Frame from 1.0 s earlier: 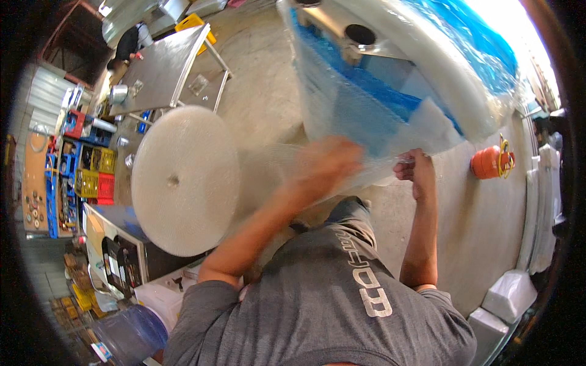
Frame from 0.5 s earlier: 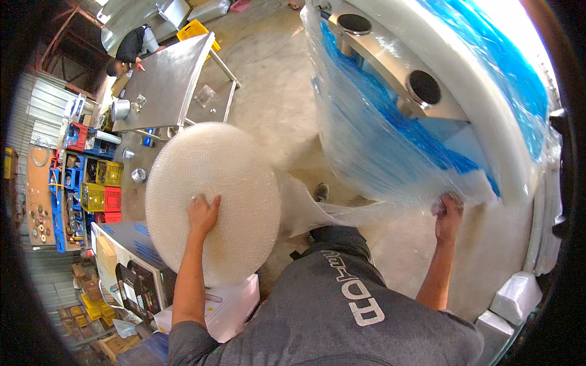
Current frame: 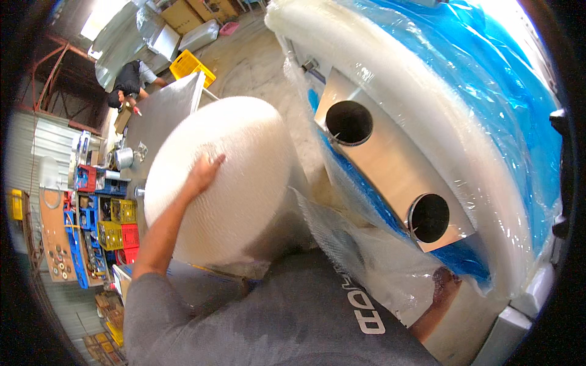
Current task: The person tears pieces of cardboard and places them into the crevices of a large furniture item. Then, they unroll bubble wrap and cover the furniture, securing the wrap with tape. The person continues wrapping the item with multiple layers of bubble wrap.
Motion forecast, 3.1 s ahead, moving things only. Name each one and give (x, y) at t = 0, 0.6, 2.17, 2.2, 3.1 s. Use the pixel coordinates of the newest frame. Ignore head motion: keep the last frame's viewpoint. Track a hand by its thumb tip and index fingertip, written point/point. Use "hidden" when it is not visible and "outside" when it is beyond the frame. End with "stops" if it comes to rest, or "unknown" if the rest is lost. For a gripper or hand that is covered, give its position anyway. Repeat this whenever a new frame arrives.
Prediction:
large bubble wrap roll: (224, 183) (232, 34) (238, 25) (238, 25) (241, 15)
left hand: (222, 156)/(208, 164) (226, 17)/(227, 26) (260, 71)/(258, 65) (261, 69)/(260, 63) (296, 61)/(295, 54)
right hand: (443, 271)/(450, 265) (439, 291)/(447, 284) (420, 272)/(427, 288) (420, 271)/(426, 287) (277, 75)/(275, 87)

